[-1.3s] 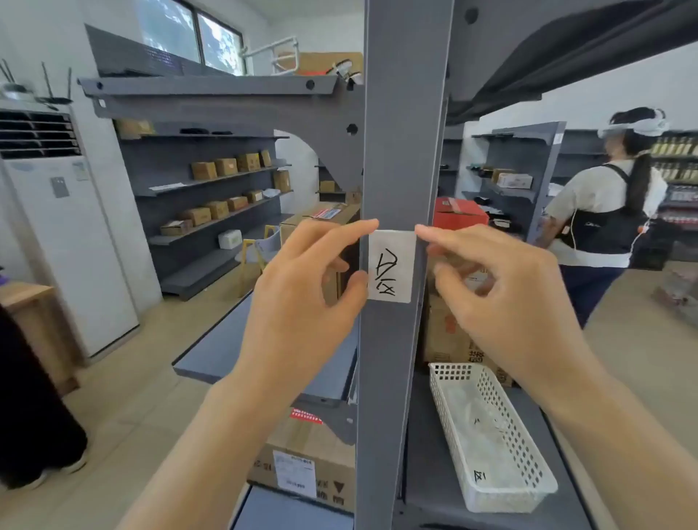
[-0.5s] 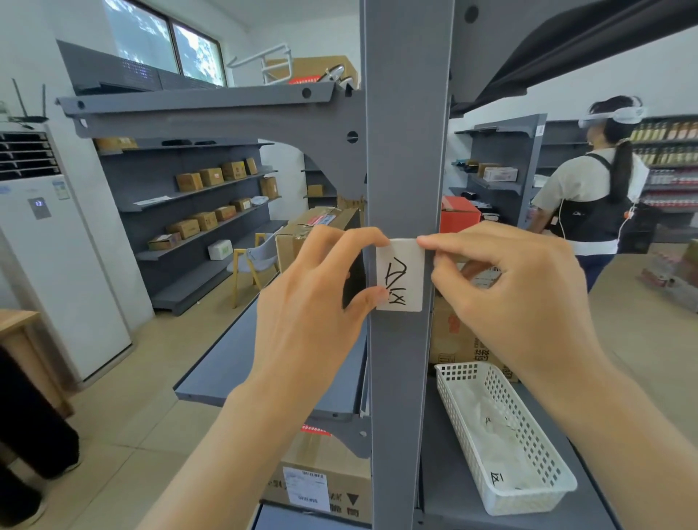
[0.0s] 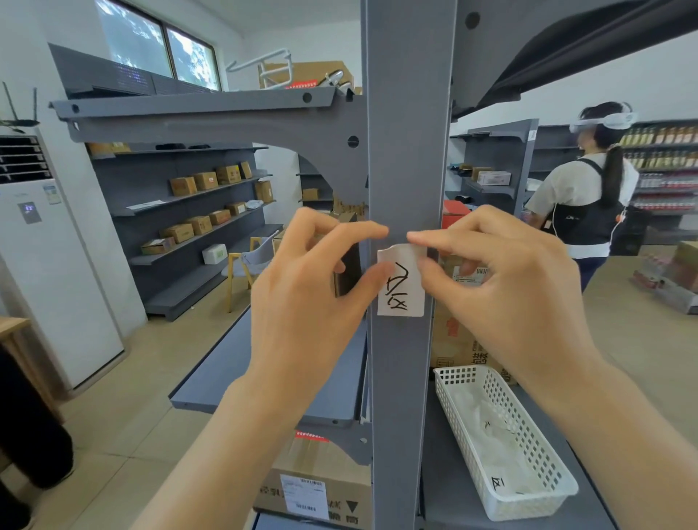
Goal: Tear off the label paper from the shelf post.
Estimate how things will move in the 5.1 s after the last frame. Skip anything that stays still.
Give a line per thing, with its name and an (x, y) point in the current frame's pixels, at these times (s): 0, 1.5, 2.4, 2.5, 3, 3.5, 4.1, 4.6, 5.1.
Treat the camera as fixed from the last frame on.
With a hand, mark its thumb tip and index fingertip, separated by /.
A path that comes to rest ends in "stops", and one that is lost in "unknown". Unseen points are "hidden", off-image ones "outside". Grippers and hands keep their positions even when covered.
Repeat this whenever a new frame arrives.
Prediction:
white label marked A区: (400, 282) (409, 310) (417, 403) (419, 401) (416, 448) (434, 470) (464, 445) (526, 422) hidden
left hand: (389, 265)/(381, 238) (395, 289)/(401, 295) (410, 421)/(410, 381) (413, 426)/(407, 378) (419, 434)/(427, 432) (414, 447)/(418, 448) (463, 451)/(457, 442) (461, 417)/(464, 426) (360, 392)/(375, 409)
right hand: (427, 254)/(416, 232) (421, 308)/(422, 303) (423, 398)/(408, 371) (419, 418)/(410, 371) (421, 420)/(413, 428) (433, 453)/(436, 429) (469, 448)/(462, 435) (546, 415)/(517, 407) (508, 411)/(489, 413)

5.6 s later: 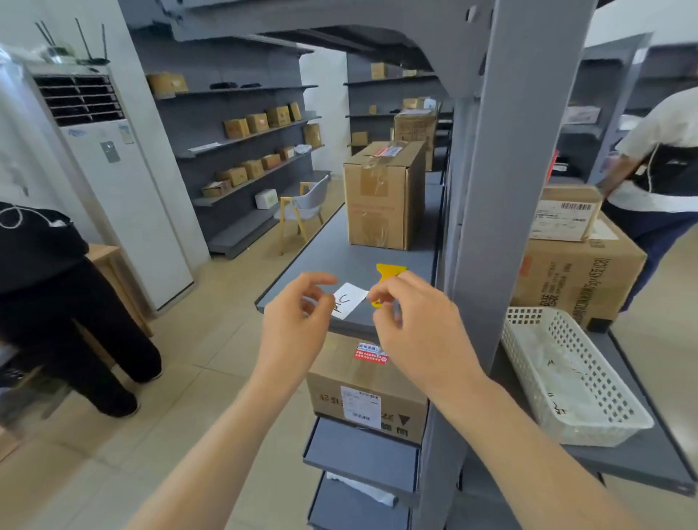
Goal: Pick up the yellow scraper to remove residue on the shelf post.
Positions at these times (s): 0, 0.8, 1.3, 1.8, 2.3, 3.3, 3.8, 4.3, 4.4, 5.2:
yellow plastic scraper: (388, 273) (372, 266) (410, 244) (498, 315) (489, 326) (486, 326) (507, 238) (476, 338) (477, 339) (404, 223)
left hand: (320, 295)/(334, 279) (290, 283)/(305, 268) (352, 244)/(362, 225) (382, 244)/(398, 232) (373, 274)/(380, 257) (374, 299)/(381, 272) (370, 291)/(375, 260) (374, 294)/(381, 267) (375, 293)/(380, 267) (331, 296)/(338, 276)
right hand: (384, 299)/(371, 295) (384, 286)/(389, 283) (401, 267)/(399, 260) (486, 338)/(479, 355) (478, 342)/(471, 357) (476, 341)/(461, 355) (491, 256)/(471, 270) (468, 348)/(452, 352) (468, 346)/(451, 351) (392, 239)/(383, 252)

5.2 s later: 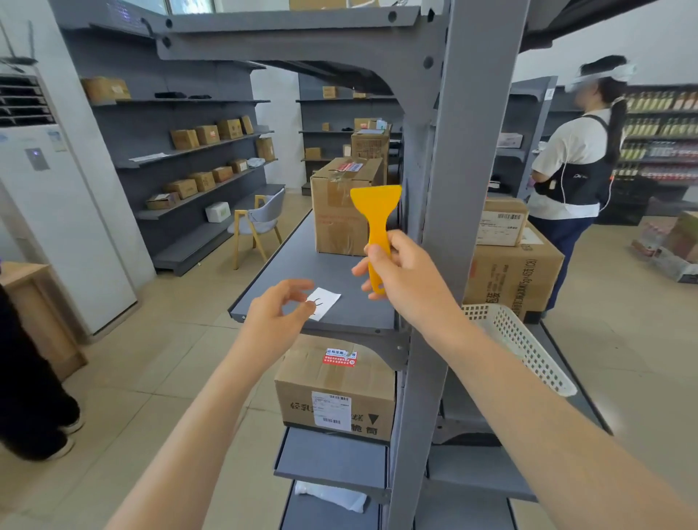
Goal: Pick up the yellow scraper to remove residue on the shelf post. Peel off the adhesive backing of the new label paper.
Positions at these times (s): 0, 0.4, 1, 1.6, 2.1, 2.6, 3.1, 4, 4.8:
yellow plastic scraper: (377, 227) (355, 275) (354, 285) (355, 294) stops
white label marked C区: (321, 303) (321, 303) (318, 303) (306, 284) (302, 285) (326, 284) (336, 234) (344, 256) (342, 227)
white label backing paper: hidden hidden hidden hidden hidden hidden hidden (341, 240) (410, 223)
left hand: (308, 298)/(313, 280) (325, 323)/(314, 292) (323, 324)/(319, 295) (279, 296)/(298, 276) (312, 263)/(297, 232) (339, 264)/(338, 229) (357, 244)/(354, 230) (337, 236)/(347, 232) (300, 220)/(318, 232)
right hand: (365, 243)/(357, 254) (350, 277)/(365, 255) (351, 272)/(363, 257) (314, 261)/(314, 279) (317, 259)/(313, 263) (353, 254)/(343, 267) (370, 236)/(355, 238) (360, 246)/(352, 248) (455, 229)/(442, 235)

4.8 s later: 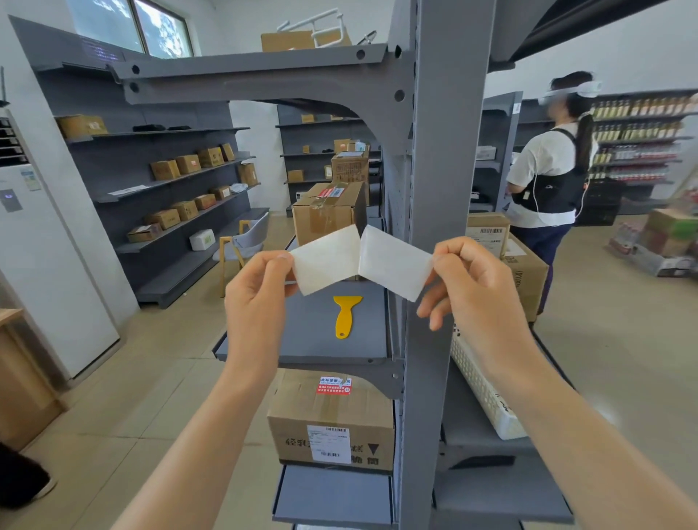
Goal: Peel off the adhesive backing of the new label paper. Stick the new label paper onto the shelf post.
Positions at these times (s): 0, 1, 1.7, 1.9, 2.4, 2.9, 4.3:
white label marked C区: (326, 260) (548, 342) (529, 325) (530, 327) (515, 288) (431, 236) (440, 256)
white label backing paper: (395, 262) (591, 318) (524, 357) (522, 362) (522, 362) hidden hidden
left hand: (282, 257)/(302, 267) (506, 318)/(519, 331) (502, 312)/(509, 324) (503, 310)/(507, 324) (472, 268)/(484, 278) (383, 226)/(400, 246) (428, 250)/(422, 254)
right hand: (441, 256)/(428, 264) (571, 328)/(564, 339) (512, 350)/(518, 368) (518, 355)/(526, 369) (553, 249)/(557, 235) (447, 255)/(449, 234) (452, 248)/(471, 235)

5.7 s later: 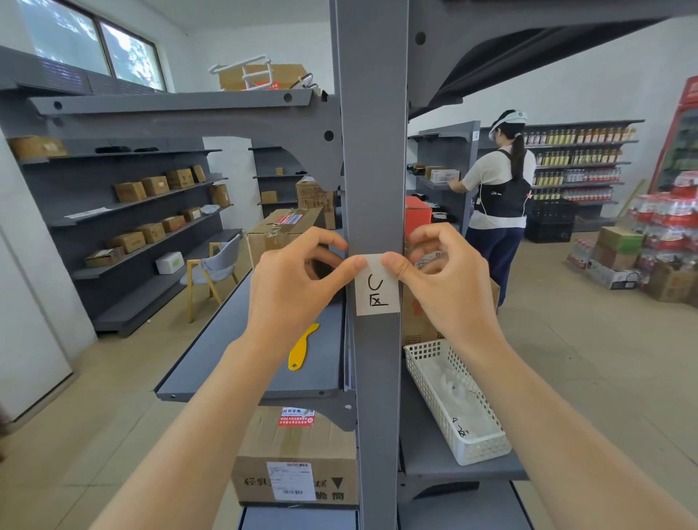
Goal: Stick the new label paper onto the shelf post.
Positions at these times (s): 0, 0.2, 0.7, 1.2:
left hand: (359, 255)/(341, 246) (362, 264)/(343, 248) (369, 302)/(342, 250) (365, 320)/(342, 253)
right hand: (389, 250)/(412, 237) (386, 257)/(412, 248) (379, 295)/(404, 265) (382, 307)/(403, 270)

